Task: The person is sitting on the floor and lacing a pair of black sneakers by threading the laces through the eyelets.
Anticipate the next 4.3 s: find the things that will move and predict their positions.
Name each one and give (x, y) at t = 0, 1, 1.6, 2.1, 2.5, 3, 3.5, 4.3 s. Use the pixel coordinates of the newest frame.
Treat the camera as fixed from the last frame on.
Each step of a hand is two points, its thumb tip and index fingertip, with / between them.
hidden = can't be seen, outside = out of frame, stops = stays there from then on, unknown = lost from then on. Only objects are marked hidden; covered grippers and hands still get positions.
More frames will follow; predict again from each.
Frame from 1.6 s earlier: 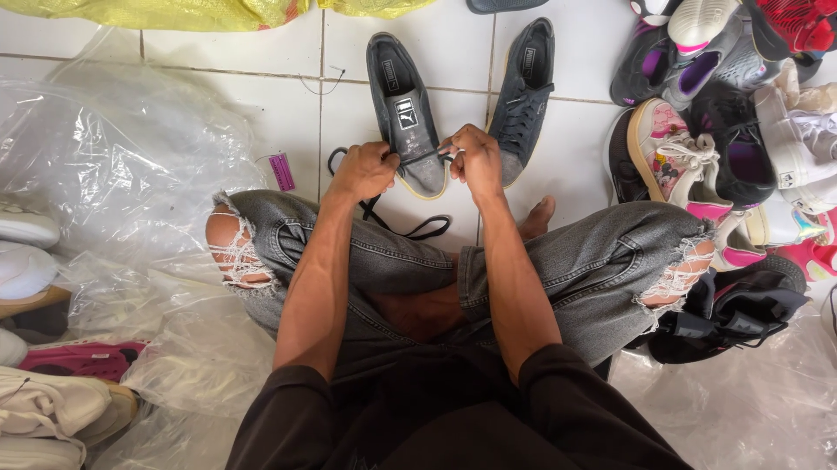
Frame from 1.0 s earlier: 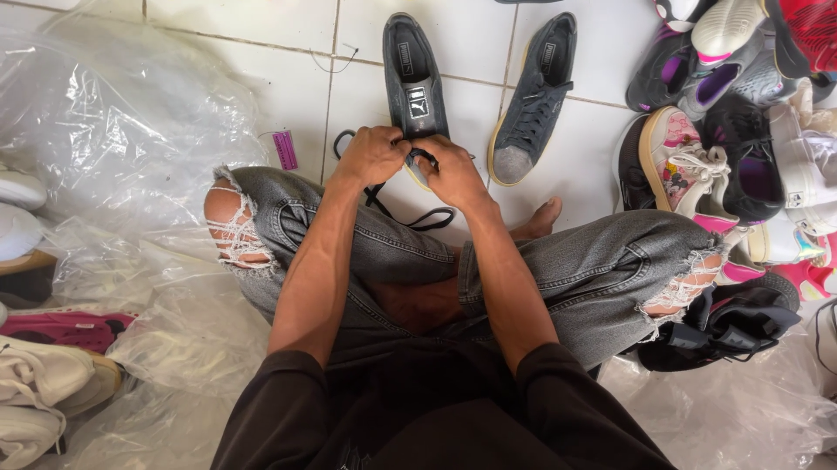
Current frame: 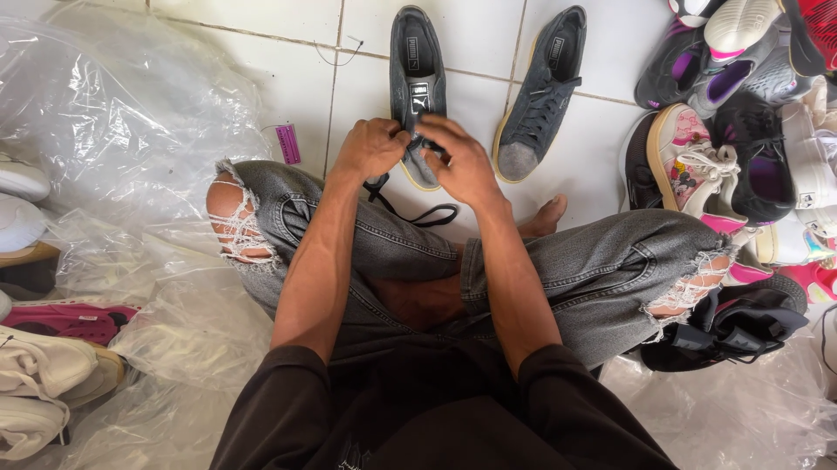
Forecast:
black shoelace: (421, 149) (436, 145) (441, 145) (441, 145) (434, 159) stops
left hand: (404, 138)/(399, 152) (416, 122)/(408, 114) (427, 143)/(423, 131) (426, 138)/(418, 132) (398, 122)/(393, 133) (424, 116)/(417, 119) (423, 135)/(418, 135) (424, 137)/(419, 139)
right hand: (426, 151)/(413, 124) (479, 129)/(464, 94) (457, 159)/(455, 145) (456, 154)/(452, 156) (455, 158)/(452, 169) (471, 146)/(468, 157) (489, 127)/(487, 138) (458, 153)/(465, 168)

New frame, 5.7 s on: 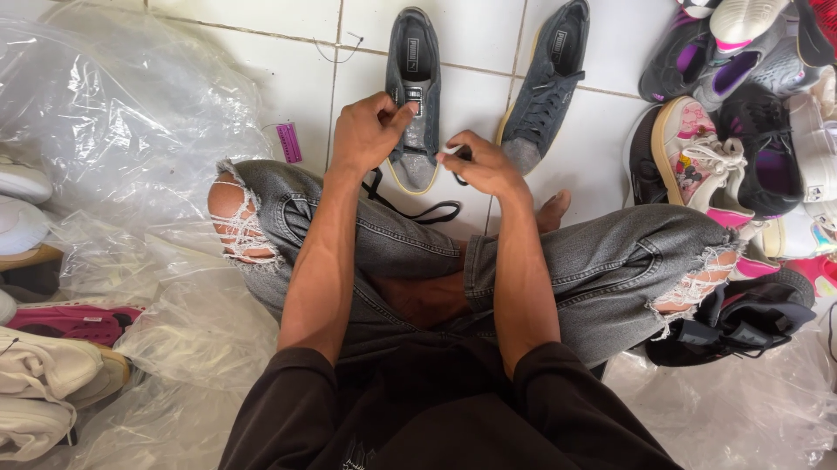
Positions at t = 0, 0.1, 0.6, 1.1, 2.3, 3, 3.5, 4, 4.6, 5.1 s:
black shoelace: (429, 154) (426, 154) (432, 154) (445, 149) (449, 143) (452, 142) (450, 158) (453, 164) (466, 128) (467, 179)
left hand: (407, 108)/(396, 123) (410, 126)/(390, 124) (390, 127)/(382, 122) (390, 125)/(382, 120) (389, 125)/(382, 121) (392, 106)/(394, 95) (441, 159)/(452, 137) (452, 170)/(454, 170) (421, 123)/(429, 129) (448, 143)/(462, 139)
right hand: (445, 160)/(450, 150) (436, 161)/(440, 161) (451, 151)/(452, 164) (480, 140)/(480, 152) (479, 136)/(491, 151) (461, 124)/(463, 144) (456, 129)/(454, 157) (448, 153)/(426, 134) (519, 138)/(514, 153) (445, 147)/(440, 150)

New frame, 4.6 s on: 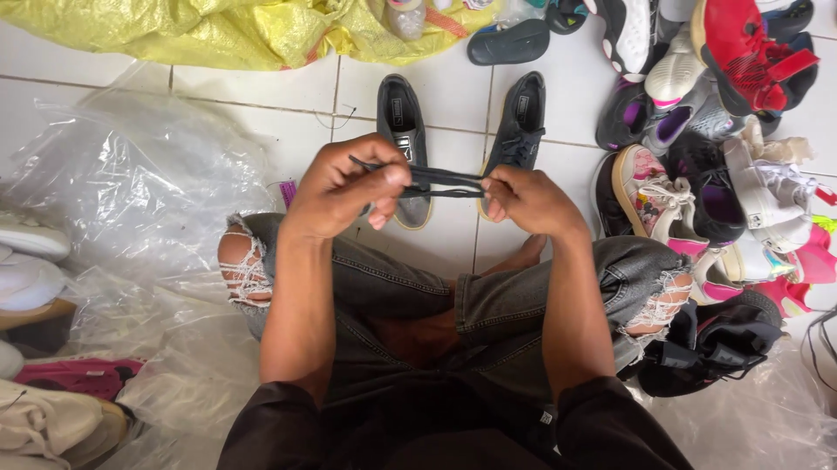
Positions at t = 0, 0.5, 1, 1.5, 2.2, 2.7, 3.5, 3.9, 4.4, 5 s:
black shoelace: (442, 180) (448, 223) (449, 214) (451, 209) (450, 206) (450, 209) (427, 180) (423, 180) (438, 203) (439, 208)
left hand: (401, 176)/(409, 181) (429, 193)/(441, 190) (421, 178)/(425, 169) (407, 149)/(418, 164) (424, 173)/(426, 164) (422, 170)/(423, 162) (369, 135)/(372, 132) (372, 135)/(374, 133) (417, 161)/(417, 155) (388, 147)/(374, 137)
right hand: (490, 188)/(488, 200) (427, 197)/(424, 200) (430, 183)/(426, 184) (434, 172)/(429, 169) (432, 169)/(432, 152) (429, 173)/(428, 166) (429, 176)/(427, 190) (425, 186)/(428, 201) (423, 177)/(421, 192) (429, 183)/(435, 202)

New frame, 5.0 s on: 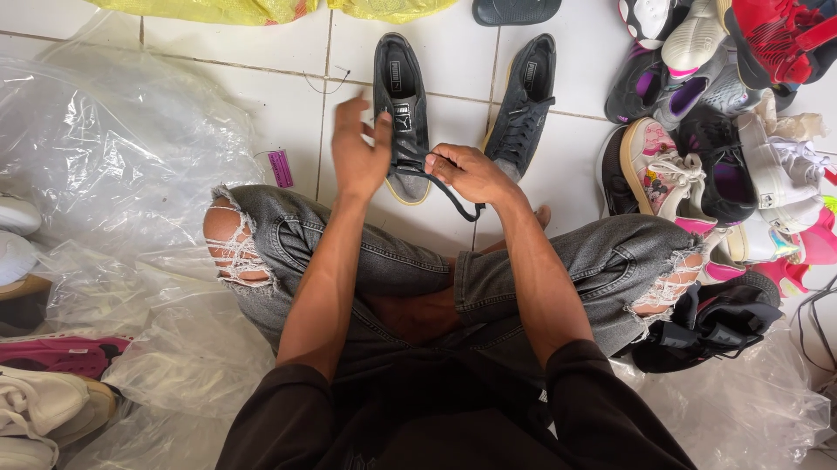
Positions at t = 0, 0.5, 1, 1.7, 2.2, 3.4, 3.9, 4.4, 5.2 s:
black shoelace: (438, 183) (427, 146) (403, 130) (411, 131) (412, 131) (408, 160) (405, 145) (430, 153) (436, 182)
left hand: (384, 115)/(369, 103) (393, 118)/(401, 110) (298, 111)/(301, 99) (383, 113)/(390, 106) (383, 112)/(377, 91) (423, 145)/(420, 147) (392, 114)/(395, 124) (441, 162)/(437, 181) (430, 145)/(433, 135)
right hand: (428, 155)/(434, 177) (437, 139)/(436, 162) (440, 137)/(438, 160) (436, 139)/(434, 161) (432, 140)/(427, 153) (418, 159)/(417, 164) (425, 160)/(420, 168) (444, 127)/(428, 128) (451, 125)/(443, 116)

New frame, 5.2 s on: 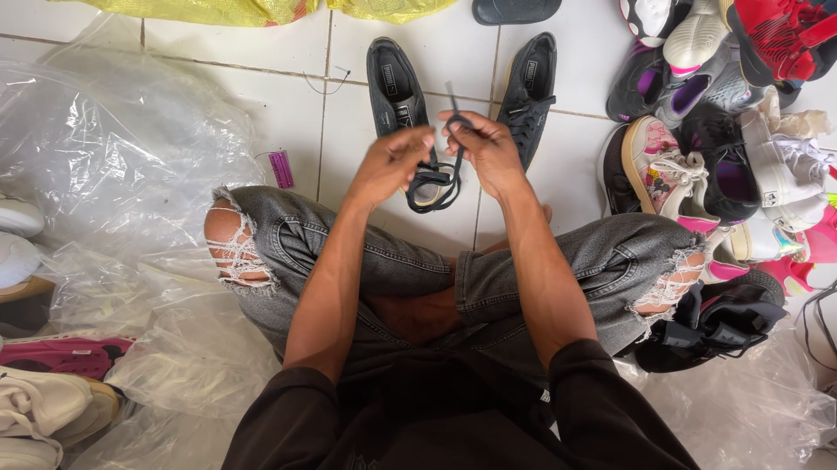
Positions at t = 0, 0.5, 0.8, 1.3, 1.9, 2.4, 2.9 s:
black shoelace: (437, 180) (430, 184) (428, 183) (429, 183) (423, 170) (398, 133) (426, 172)
left hand: (430, 143)/(433, 133) (421, 143)/(423, 138) (417, 138)/(421, 134) (416, 136)/(419, 134) (390, 116)/(392, 112) (304, 111)/(311, 115) (426, 158)/(439, 138)
right hand: (451, 123)/(443, 114) (426, 151)/(421, 147) (422, 158)/(417, 148) (432, 152)/(419, 147) (423, 149)/(421, 166) (430, 138)/(428, 158) (433, 146)/(436, 166)

